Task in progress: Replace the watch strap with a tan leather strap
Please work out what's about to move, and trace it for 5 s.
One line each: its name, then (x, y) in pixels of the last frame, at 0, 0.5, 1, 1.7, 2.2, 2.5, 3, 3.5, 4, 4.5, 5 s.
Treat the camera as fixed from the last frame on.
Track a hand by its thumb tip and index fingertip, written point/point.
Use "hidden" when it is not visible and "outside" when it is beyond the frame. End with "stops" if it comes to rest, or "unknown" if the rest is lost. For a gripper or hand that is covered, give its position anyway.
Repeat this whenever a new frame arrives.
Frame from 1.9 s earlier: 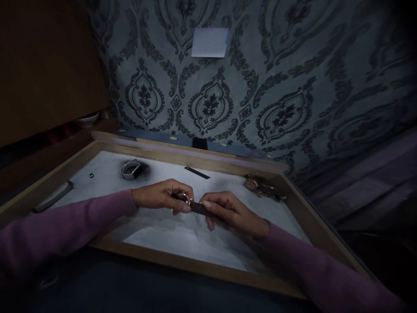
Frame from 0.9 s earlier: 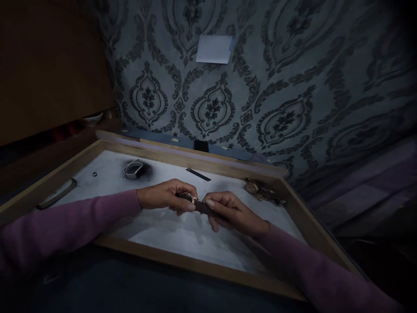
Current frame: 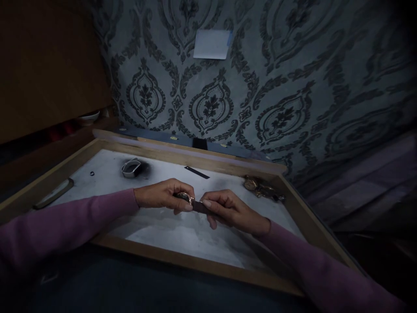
wristwatch with brown leather strap: (188, 200) (187, 202) (185, 203) (184, 206) (185, 208) (184, 206) (184, 208) (184, 202) stops
left hand: (194, 211)/(187, 209) (195, 215)/(186, 211) (194, 219)/(184, 215) (191, 219)/(184, 215) (192, 223)/(182, 218) (191, 220)/(184, 217) (191, 224)/(181, 219) (191, 217)/(184, 211) (189, 220)/(183, 210) (188, 218)/(184, 210) (189, 214)/(185, 207)
right hand: (201, 201)/(203, 217) (199, 204)/(207, 221) (198, 207)/(208, 222) (196, 207)/(207, 222) (201, 211)/(211, 225) (196, 208)/(208, 223) (206, 211)/(212, 226) (197, 205)/(209, 220) (197, 204)/(210, 219) (199, 206)/(209, 218) (202, 202)/(209, 215)

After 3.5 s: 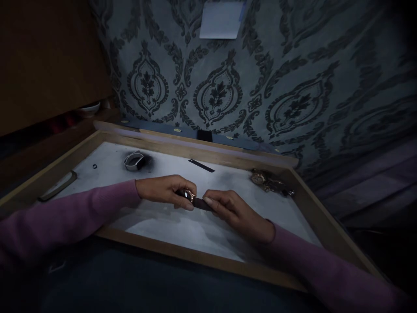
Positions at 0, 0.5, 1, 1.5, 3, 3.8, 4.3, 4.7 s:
wristwatch with brown leather strap: (188, 197) (190, 198) (189, 198) (191, 196) (192, 192) stops
left hand: (196, 212)/(189, 205) (194, 215)/(187, 204) (193, 213)/(188, 205) (194, 209)/(189, 202) (199, 194)/(186, 202) (208, 188)/(193, 198) (206, 188)/(192, 197) (205, 191)/(192, 200)
right hand: (203, 200)/(215, 215) (202, 199)/(216, 214) (204, 200)/(215, 213) (207, 197)/(215, 210) (213, 193)/(210, 196) (207, 192)/(212, 207) (207, 191)/(207, 209) (206, 193)/(206, 210)

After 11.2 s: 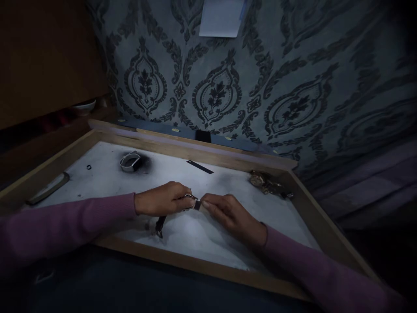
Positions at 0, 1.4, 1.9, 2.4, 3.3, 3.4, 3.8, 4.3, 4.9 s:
left hand: (199, 202)/(184, 208) (203, 202)/(186, 209) (206, 207)/(186, 213) (207, 204)/(190, 214) (195, 196)/(188, 207) (195, 196)/(187, 207) (194, 196)/(188, 208) (196, 197)/(188, 207) (197, 199)/(190, 208)
right hand: (201, 203)/(206, 217) (203, 201)/(210, 217) (206, 205)/(208, 220) (205, 203)/(205, 218) (204, 202)/(202, 208) (204, 202)/(202, 208) (204, 201)/(205, 209) (203, 200)/(204, 210) (203, 200)/(207, 214)

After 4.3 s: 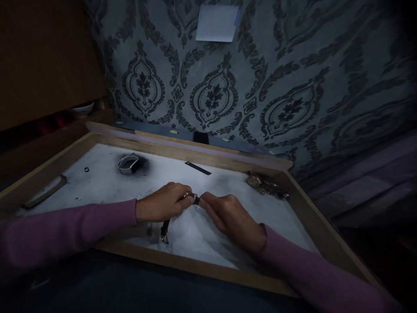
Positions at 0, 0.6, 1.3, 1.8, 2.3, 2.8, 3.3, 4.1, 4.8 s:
left hand: (194, 198)/(187, 208) (195, 200)/(188, 209) (198, 203)/(185, 211) (197, 203)/(185, 209) (200, 199)/(188, 208) (201, 198)/(197, 196) (201, 218)/(193, 204) (205, 210)/(193, 204) (200, 208)/(191, 203)
right hand: (201, 202)/(202, 211) (201, 201)/(205, 215) (203, 205)/(206, 216) (203, 204)/(202, 214) (204, 198)/(203, 208) (209, 193)/(204, 201) (207, 191)/(210, 208) (205, 195)/(208, 209) (206, 192)/(212, 208)

